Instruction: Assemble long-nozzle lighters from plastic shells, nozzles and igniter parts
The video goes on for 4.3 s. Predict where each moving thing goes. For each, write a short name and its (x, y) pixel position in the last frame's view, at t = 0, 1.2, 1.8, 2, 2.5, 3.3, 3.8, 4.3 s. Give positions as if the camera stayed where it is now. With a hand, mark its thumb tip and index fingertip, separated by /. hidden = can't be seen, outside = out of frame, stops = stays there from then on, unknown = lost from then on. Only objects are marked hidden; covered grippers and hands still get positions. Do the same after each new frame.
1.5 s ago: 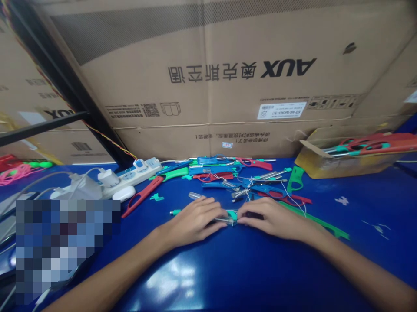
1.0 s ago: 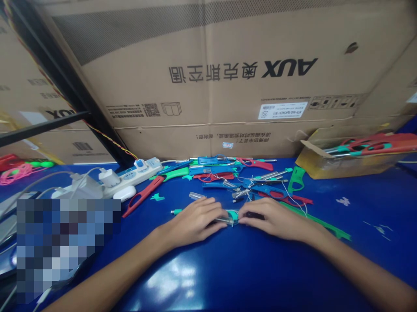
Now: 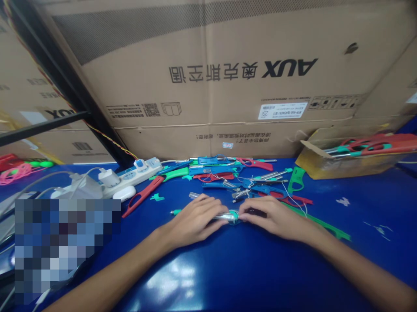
blue lighter shell with green-tipped metal nozzle: (230, 215) (231, 214) (231, 215) (232, 215) (230, 215) (230, 215) (229, 215) (226, 228)
clear lighter gas tank: (223, 217) (228, 218) (230, 219) (231, 213) (230, 213) (254, 197) (261, 211) (244, 224)
small dark-handled screwdriver: (256, 212) (260, 213) (261, 213) (264, 209) (262, 204) (275, 195) (273, 209) (256, 221)
left hand: (226, 223)/(230, 216) (228, 220)/(231, 214) (229, 221)/(233, 215) (229, 217)/(233, 211) (229, 218)/(232, 208) (224, 208)/(225, 203) (227, 216)/(228, 209) (229, 222)/(229, 218)
right hand: (242, 218)/(239, 220) (242, 217)/(241, 227) (241, 220)/(242, 229) (242, 214)/(242, 221) (245, 211)/(237, 203) (254, 199)/(248, 196) (258, 221)/(250, 220) (243, 237)/(233, 226)

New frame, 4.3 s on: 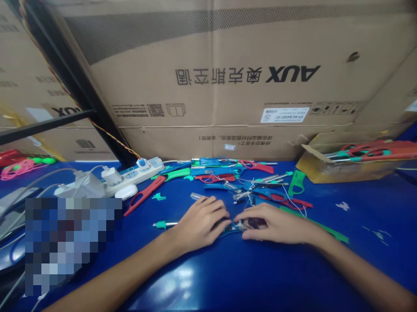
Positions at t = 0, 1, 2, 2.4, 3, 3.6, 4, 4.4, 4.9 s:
clear lighter gas tank: (246, 225) (255, 220) (245, 222) stops
small dark-handled screwdriver: (257, 223) (264, 218) (255, 220) stops
left hand: (231, 223)/(230, 219) (221, 204)/(223, 209) (230, 222)/(233, 221) (231, 223)/(234, 222) (230, 223)/(234, 222) (230, 223)/(233, 223) stops
right hand: (244, 238)/(235, 227) (251, 232)/(252, 228) (241, 231)/(239, 227) stops

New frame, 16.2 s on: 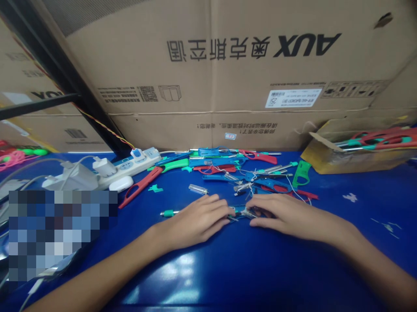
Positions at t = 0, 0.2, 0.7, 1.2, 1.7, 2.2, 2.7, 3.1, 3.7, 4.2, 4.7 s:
right hand: (252, 224)/(250, 218) (252, 225)/(249, 219) (252, 225)/(250, 219) (252, 224)/(251, 219) (252, 224)/(249, 217) (253, 225)/(248, 217) (254, 227)/(248, 218) (253, 227)/(247, 218) (253, 226)/(258, 225) (253, 226)/(257, 222) (253, 221)/(253, 219)

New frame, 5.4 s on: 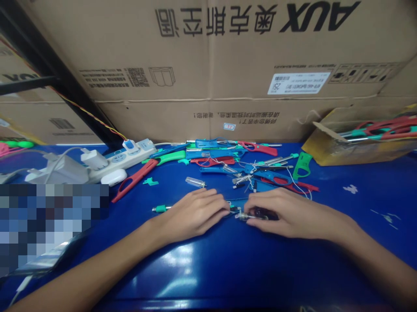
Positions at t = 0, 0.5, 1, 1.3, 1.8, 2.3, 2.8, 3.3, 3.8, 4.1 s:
right hand: (251, 224)/(247, 221) (248, 224)/(245, 220) (248, 220)/(239, 217) (247, 221)/(238, 217) (246, 221)/(238, 216) (244, 221)/(237, 216) (243, 222)/(235, 218) (245, 220)/(238, 217) stops

